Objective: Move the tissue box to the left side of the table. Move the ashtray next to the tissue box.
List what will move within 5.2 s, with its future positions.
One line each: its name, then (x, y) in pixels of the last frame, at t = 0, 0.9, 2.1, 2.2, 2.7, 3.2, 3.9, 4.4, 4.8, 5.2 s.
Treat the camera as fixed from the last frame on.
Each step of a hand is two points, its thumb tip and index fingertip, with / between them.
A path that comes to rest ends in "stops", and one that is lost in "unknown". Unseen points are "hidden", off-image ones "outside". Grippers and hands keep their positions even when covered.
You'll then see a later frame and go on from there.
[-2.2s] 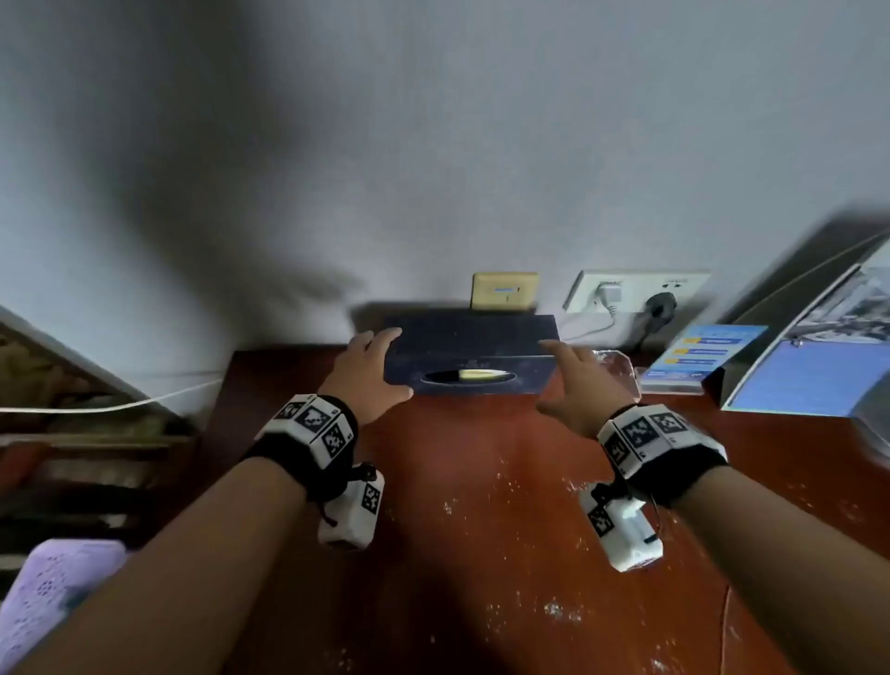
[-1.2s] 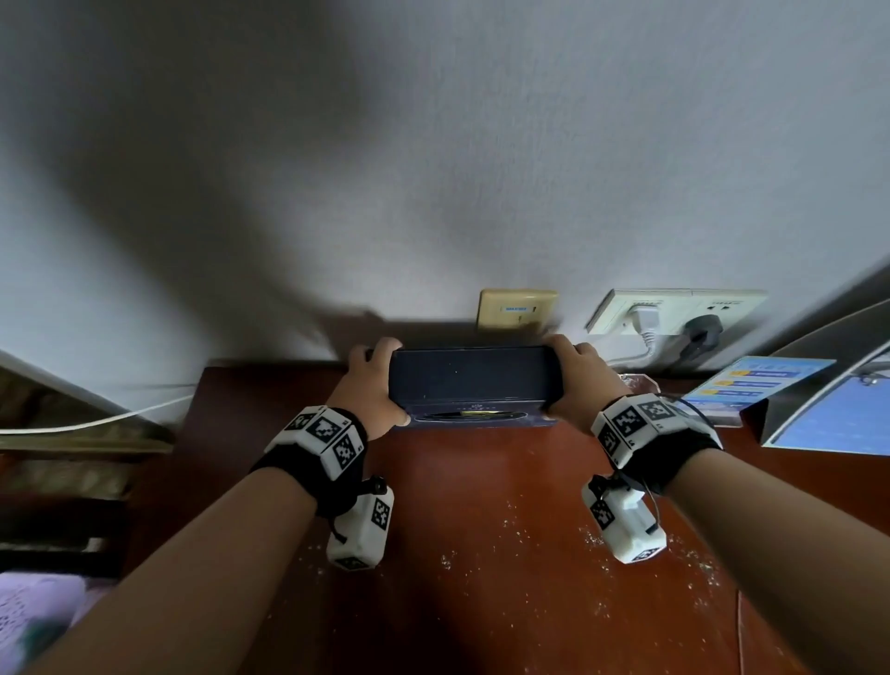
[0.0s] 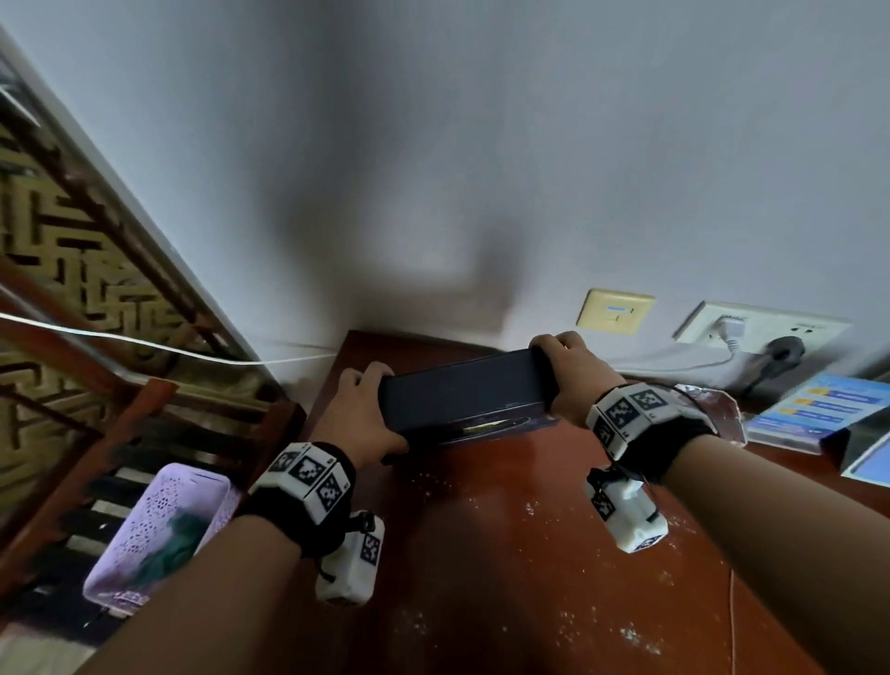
dark rectangular tissue box: (467, 397) (369, 374) (348, 367) (348, 367) (344, 358) (329, 365) stops
left hand: (405, 448)/(395, 379) (325, 432)/(295, 377) (336, 406)/(286, 372) (336, 405)/(286, 375) (317, 394)/(278, 375) (398, 408)/(395, 402) (639, 414)/(641, 414) (680, 423)/(664, 413) (675, 421)/(656, 408) (680, 423)/(678, 423)
right hand: (552, 410)/(532, 351) (412, 331)/(390, 302) (357, 320)/(327, 291) (361, 323)/(325, 289) (366, 326)/(355, 310) (459, 372)/(446, 366) (691, 447)/(675, 447) (752, 456)/(739, 457) (737, 418)/(737, 430) (730, 433)/(731, 434)

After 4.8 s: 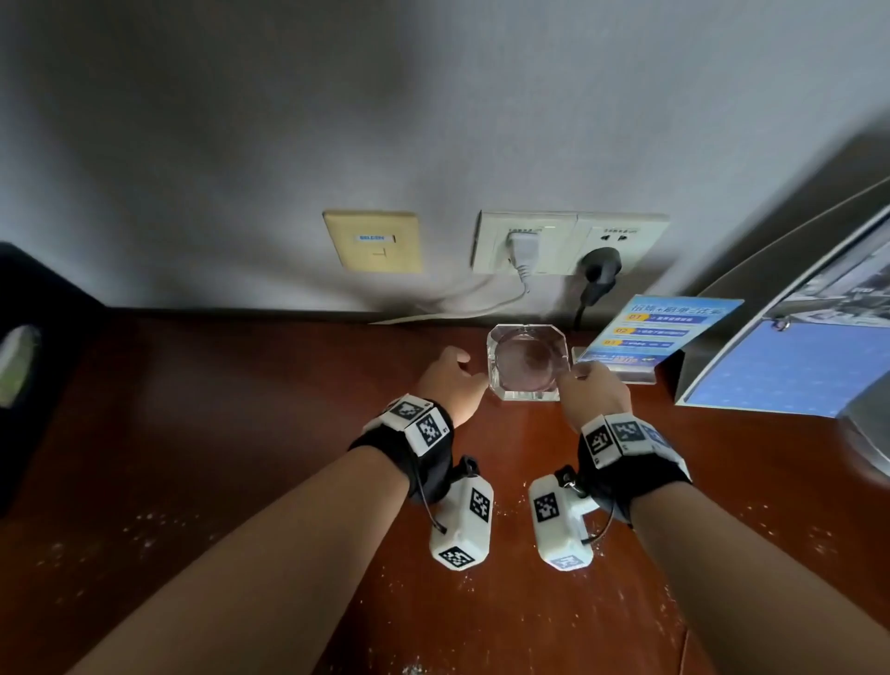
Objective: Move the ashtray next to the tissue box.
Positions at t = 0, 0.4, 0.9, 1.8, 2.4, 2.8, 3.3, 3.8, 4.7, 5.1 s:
clear glass ashtray: (527, 362) (528, 361) (512, 373) (314, 385) (175, 383) (144, 366) (141, 351) (145, 349) (136, 351) (131, 354)
left hand: (486, 375)/(472, 359) (497, 375)/(496, 374) (484, 384)/(477, 380) (274, 402)/(267, 396) (134, 400)/(137, 397) (105, 389)/(112, 397) (103, 375)/(115, 372) (116, 373)/(118, 361) (109, 377)/(119, 365) (96, 381)/(98, 360)
right hand: (561, 359)/(569, 369) (557, 376)/(561, 375) (537, 387)/(551, 381) (334, 397)/(363, 389) (191, 401)/(225, 388) (157, 385)/(198, 372) (150, 364)/(183, 355) (155, 366)/(179, 359) (140, 375)/(154, 381) (143, 398)/(166, 368)

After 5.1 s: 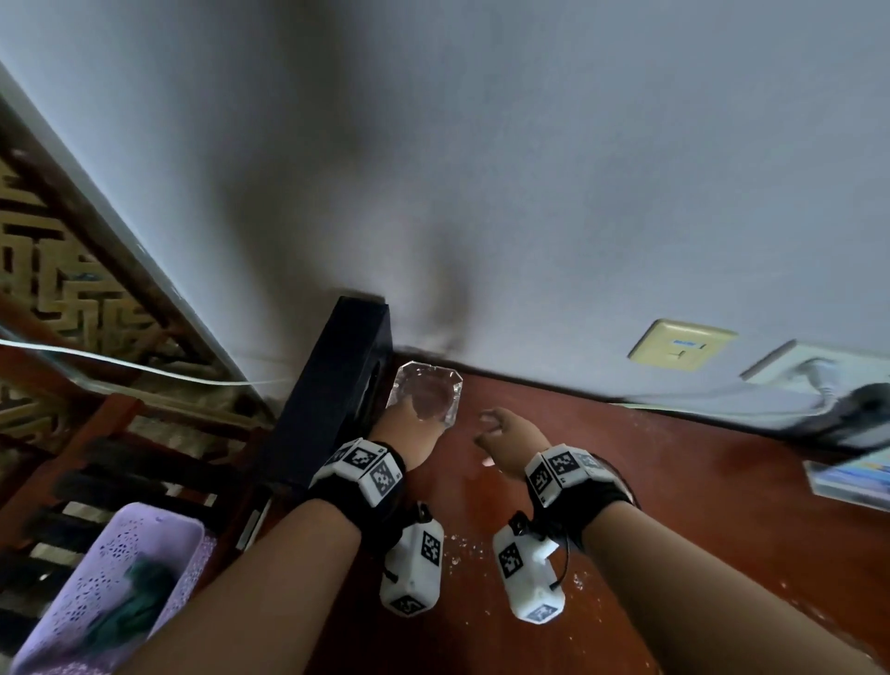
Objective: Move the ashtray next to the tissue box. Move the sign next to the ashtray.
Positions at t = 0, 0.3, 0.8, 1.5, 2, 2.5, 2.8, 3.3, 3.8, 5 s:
small blue sign in acrylic stand: (857, 480) (857, 480) (857, 480) (857, 480) (872, 462) (868, 470) (872, 471) (848, 468) (767, 450) (530, 393)
left hand: (453, 416)/(427, 398) (497, 439)/(488, 415) (735, 495)/(742, 496) outside/(877, 469) (876, 461)/(870, 445) (870, 454)/(858, 456) (868, 454)/(855, 460) (846, 454)/(840, 465) (754, 435)/(747, 450) (495, 380)/(504, 397)
right hand: (477, 436)/(476, 413) (531, 460)/(530, 439) (776, 546)/(760, 520) outside outside outside outside outside (846, 464)/(837, 470) (575, 391)/(563, 393)

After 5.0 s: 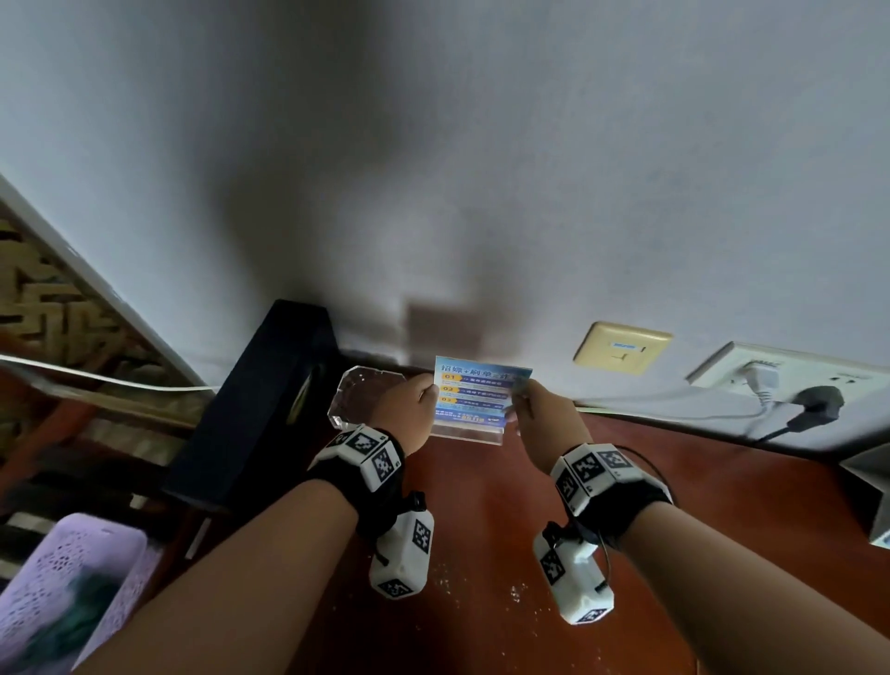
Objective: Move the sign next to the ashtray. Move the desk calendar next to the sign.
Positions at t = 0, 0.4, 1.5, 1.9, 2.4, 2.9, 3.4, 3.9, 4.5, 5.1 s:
small blue sign in acrylic stand: (476, 398) (461, 382) (449, 376) (438, 376) stops
desk calendar with photo and blue panel: (873, 494) (873, 494) (873, 494) (873, 494) (873, 494) (873, 494) (873, 494) outside outside outside
left hand: (433, 386)/(442, 402) (419, 370)/(424, 389) (409, 379)/(406, 366) (464, 419)/(454, 404) (706, 514)/(701, 501) outside/(880, 521) outside outside outside outside
right hand: (514, 396)/(504, 398) (498, 381)/(492, 379) (506, 397)/(497, 384) (589, 447)/(573, 440) (812, 569)/(790, 540) outside outside outside outside outside

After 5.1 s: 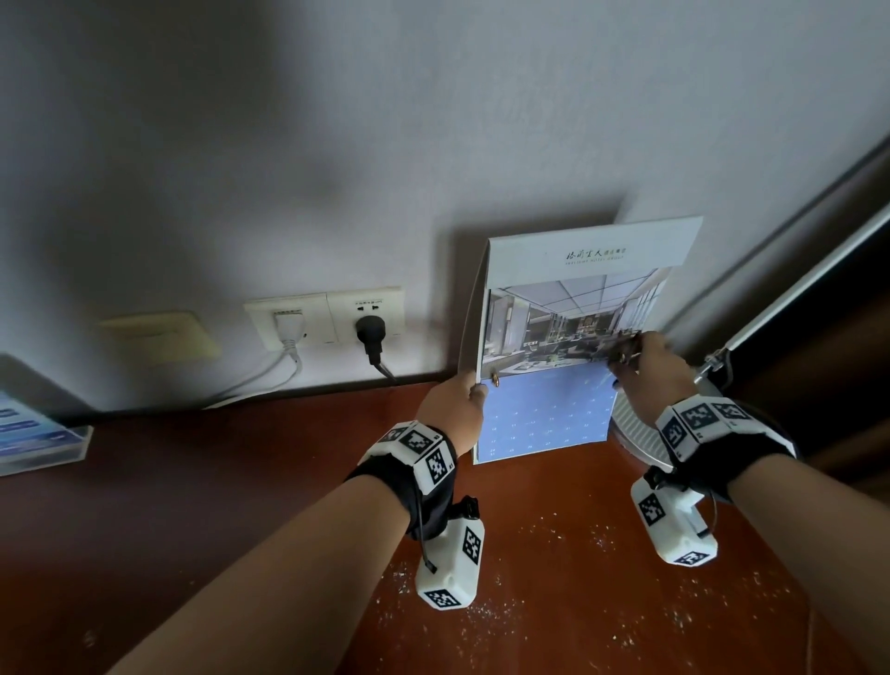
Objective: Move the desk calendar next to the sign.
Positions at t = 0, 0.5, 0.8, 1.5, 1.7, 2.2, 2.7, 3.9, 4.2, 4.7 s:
desk calendar with photo and blue panel: (567, 341) (513, 362) (450, 378) (250, 395) (197, 395) (135, 388) (119, 376) (94, 374) stops
left hand: (481, 381)/(483, 392) (414, 409)/(424, 404) (339, 428)/(357, 414) (121, 452)/(147, 455) (69, 453)/(102, 449) (18, 441)/(50, 438) (20, 424)/(51, 421) outside outside outside
right hand: (611, 359)/(632, 356) (561, 382)/(583, 379) (500, 401)/(523, 398) (300, 418)/(324, 413) (249, 420)/(274, 413) (192, 412)/(216, 403) (181, 396)/(204, 391) (182, 456)/(222, 420) (119, 532)/(150, 522) outside

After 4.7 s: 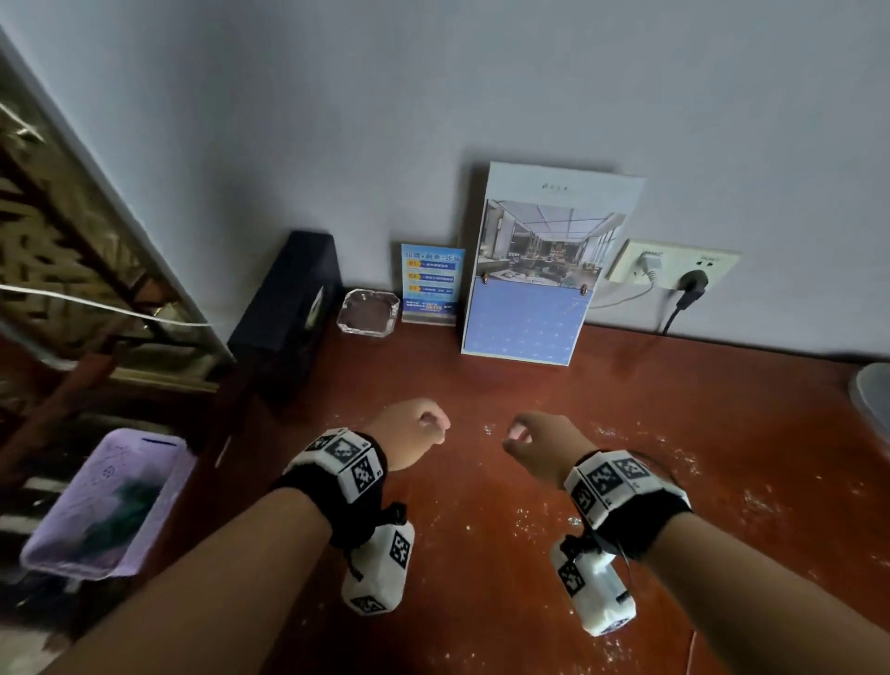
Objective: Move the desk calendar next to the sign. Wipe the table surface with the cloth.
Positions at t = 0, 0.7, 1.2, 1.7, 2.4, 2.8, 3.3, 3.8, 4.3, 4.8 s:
green cloth: (120, 519) (120, 519) (120, 519) (120, 519) (135, 515) (117, 482) (228, 417) (346, 387) (352, 398) (337, 394)
left hand: (443, 430)/(452, 431) (208, 440)/(208, 436) (63, 472)/(67, 472) (95, 525)/(92, 529) (121, 528)/(122, 527) (102, 489)/(109, 493) (195, 389)/(189, 417) (304, 401)/(317, 404) (290, 370)/(273, 369) (304, 349)/(318, 349)
right hand: (510, 433)/(510, 438) (255, 435)/(267, 441) (107, 455)/(123, 448) (119, 500)/(127, 486) (141, 511)/(144, 503) (110, 484)/(103, 450) (224, 419)/(247, 392) (351, 397)/(350, 377) (409, 366)/(409, 358) (352, 382)/(348, 336)

